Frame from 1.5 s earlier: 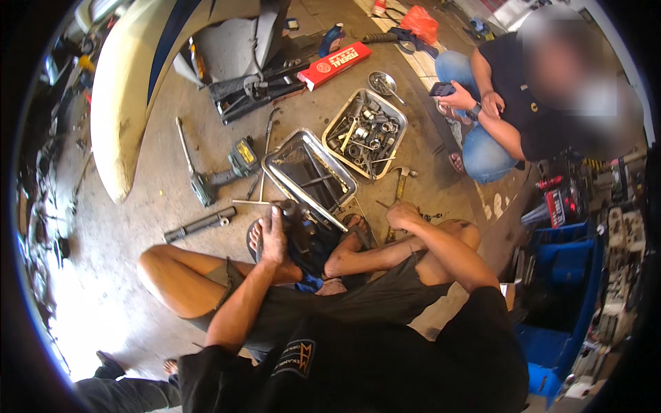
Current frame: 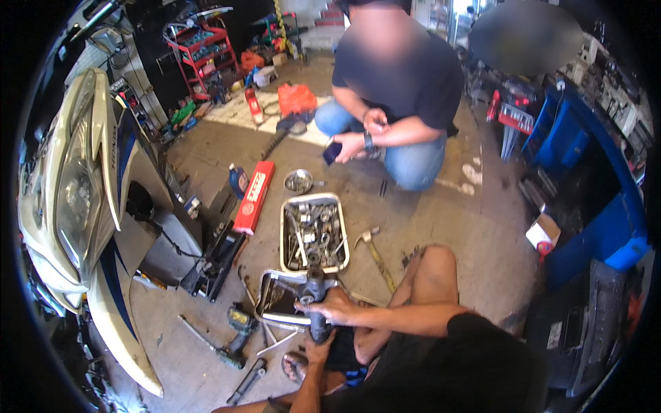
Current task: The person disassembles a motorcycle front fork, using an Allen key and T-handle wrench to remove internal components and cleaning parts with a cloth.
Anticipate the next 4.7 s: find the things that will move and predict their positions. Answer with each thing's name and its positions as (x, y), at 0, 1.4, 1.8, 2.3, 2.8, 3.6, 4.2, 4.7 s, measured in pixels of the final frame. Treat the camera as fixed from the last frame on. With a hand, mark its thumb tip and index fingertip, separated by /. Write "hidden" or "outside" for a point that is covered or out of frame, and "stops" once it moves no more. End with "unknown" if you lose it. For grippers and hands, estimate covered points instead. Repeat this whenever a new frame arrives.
dark motorcycle fork leg with chrome tube: (317, 305) (338, 305) (315, 355) (312, 346) (309, 342) (315, 344) stops
long L-shaped Allen key: (364, 299) (364, 299) (364, 299) (364, 299) (356, 280) (349, 260) (289, 293) (282, 324)
left hand: (334, 332)/(311, 325) (322, 319)/(318, 305) (317, 356)/(304, 347) (314, 349)/(296, 331) (321, 335)/(304, 321) (328, 334)/(307, 328) (327, 332)/(312, 330) (331, 340)/(308, 331)
right hand: (301, 309)/(313, 307) (320, 321)/(317, 300) (314, 362)/(298, 335) (313, 359)/(298, 340) (344, 317)/(323, 302) (342, 260)/(353, 255) (299, 289)/(296, 281) (316, 346)/(302, 336)

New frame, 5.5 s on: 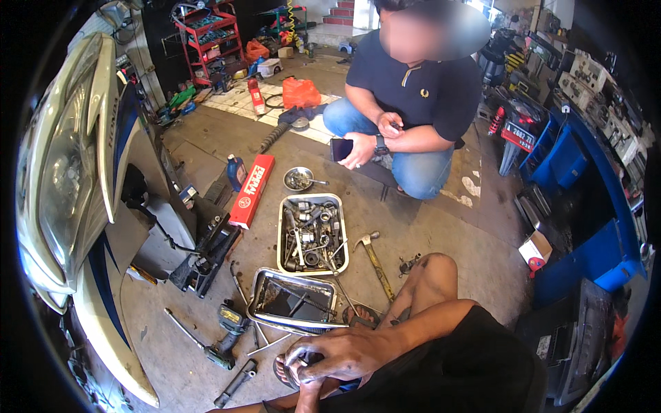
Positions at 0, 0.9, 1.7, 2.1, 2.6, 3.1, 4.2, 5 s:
dark motorcycle fork leg with chrome tube: (308, 361) (304, 362) (308, 352) (310, 344) (311, 335) (330, 327) (353, 322) (342, 348)
long L-shaped Allen key: (299, 358) (286, 351) (297, 343) (301, 325) (305, 330) (389, 237) (473, 204) (512, 104)
dark T-handle wrench: (303, 299) (303, 299) (303, 299) (303, 299) (303, 299) (303, 299) (290, 283) (324, 335)
dark blue cloth: (342, 373) (342, 373) (342, 373) (342, 373) (342, 373) (319, 363) (328, 366) (328, 366)
left hand: (327, 346)/(319, 341) (319, 360)/(301, 349) (296, 350)/(284, 342) (326, 354)/(314, 342) (328, 346)/(323, 337) (330, 347)/(327, 329) (291, 283)/(282, 277) (327, 346)/(318, 337)
right hand: (323, 381)/(292, 378) (310, 363)/(294, 349) (319, 358)/(295, 336) (310, 360)/(298, 335) (304, 360)/(299, 335) (322, 339)/(325, 318) (359, 328)/(364, 288) (377, 343)/(353, 267)

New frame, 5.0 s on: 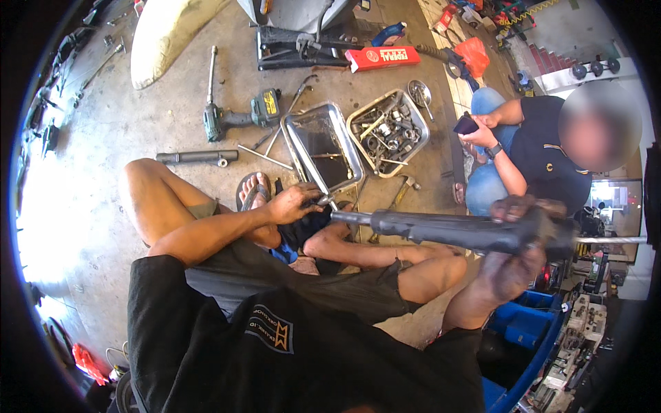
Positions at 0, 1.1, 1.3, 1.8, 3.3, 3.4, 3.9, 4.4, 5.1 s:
dark motorcycle fork leg with chrome tube: (449, 230) (417, 228) (361, 214) (350, 220) (370, 206) (370, 207) (354, 210) (344, 200) (359, 208)
long L-shaped Allen key: (611, 240) (563, 247) (436, 234) (390, 231) (455, 189) (454, 188) (432, 167) (444, 150) (459, 172)
left hand: (320, 211)/(321, 196) (300, 234)/(326, 200) (310, 224)/(335, 182) (373, 231)/(383, 211) (386, 216)/(378, 199) (387, 217)/(379, 199) (366, 217)/(368, 196) (365, 205)/(359, 200) (372, 218)/(364, 198)
right hand: (527, 249)/(540, 194) (405, 250)/(443, 208) (335, 221)/(358, 201) (335, 225)/(344, 199) (445, 176)/(458, 157) (443, 178)/(458, 158) (427, 191)/(447, 164) (425, 183)/(456, 163) (466, 187)/(458, 153)

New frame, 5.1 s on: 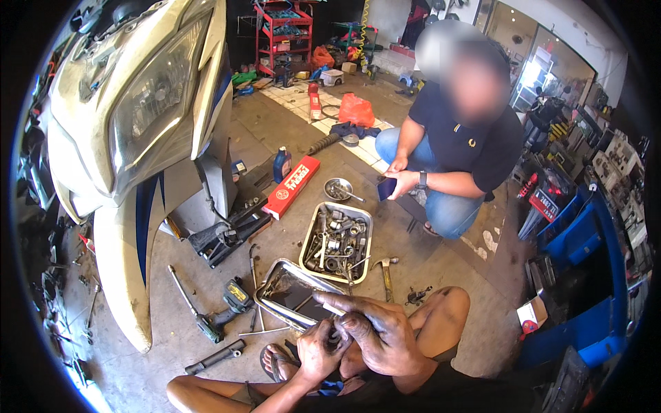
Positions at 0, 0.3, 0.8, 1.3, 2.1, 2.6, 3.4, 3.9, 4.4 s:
dark motorcycle fork leg with chrome tube: (335, 339) (330, 341) (321, 344) (323, 348) (332, 340) (331, 344) (339, 343) stops
long L-shaped Allen key: (333, 309) (330, 309) (326, 309) (319, 330) (334, 310) (336, 311) (356, 323) (358, 316) (354, 316)
right hand: (340, 319)/(327, 293) (326, 344)/(323, 331) (324, 322)/(312, 285) (328, 337)/(326, 315) (331, 331)/(336, 311) (343, 328)/(338, 313) (341, 331)/(339, 305) (342, 332)/(345, 307) (346, 331)/(341, 312)

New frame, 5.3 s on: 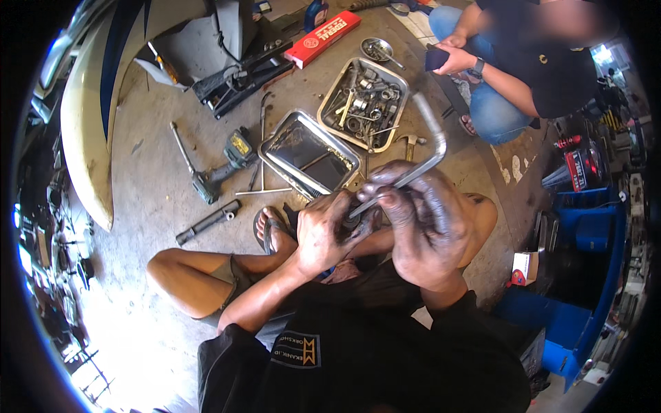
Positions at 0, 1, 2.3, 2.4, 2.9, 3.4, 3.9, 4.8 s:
dark motorcycle fork leg with chrome tube: (349, 219) (340, 217) (332, 220) (334, 223) (316, 221) (318, 233) (311, 233) hidden
long L-shaped Allen key: (408, 178) (417, 163) (389, 184) (390, 183) (427, 168) (319, 233) (311, 81) (282, 55)
small metal bolt: hidden (344, 213) (337, 213) (340, 214) (323, 209) hidden hidden hidden
left hand: (369, 220)/(354, 205) (355, 221)/(345, 200) (341, 218)/(332, 204) (344, 224)/(334, 207) (328, 215)/(315, 204) (340, 229)/(324, 217) (330, 225)/(320, 216) unknown
right hand: (378, 193)/(388, 176) (440, 146)/(428, 136) (418, 169)/(410, 163) (420, 165)/(412, 159) (419, 167)/(417, 159) (349, 241)/(339, 212) (304, 95)/(308, 92) (278, 56)/(285, 51)

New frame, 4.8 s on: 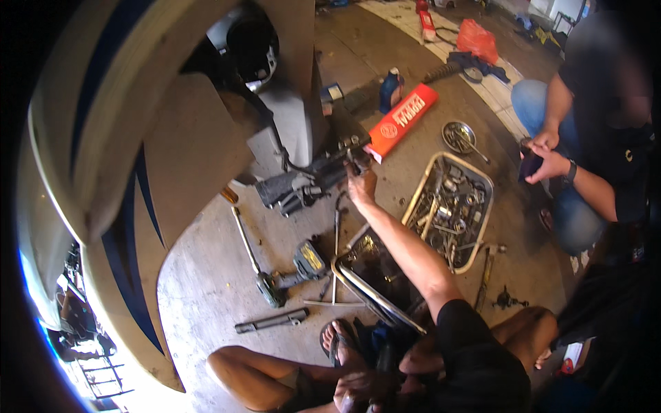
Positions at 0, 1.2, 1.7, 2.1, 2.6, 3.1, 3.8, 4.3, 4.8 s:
dark motorcycle fork leg with chrome tube: hidden (400, 373) (425, 320) (452, 317) (488, 327) (510, 303) (500, 309) (513, 316) (518, 320)
dark T-handle wrench: hidden hidden hidden hidden hidden hidden (379, 293) (385, 302) (392, 304)
right hand: (347, 161)/(355, 154) (402, 390)/(398, 364) (426, 343)/(429, 328) (467, 327)/(468, 321) (521, 327)/(526, 316) (563, 321)/(566, 308) (538, 324)/(547, 308) (558, 331)/(567, 315) (560, 343)/(570, 327)

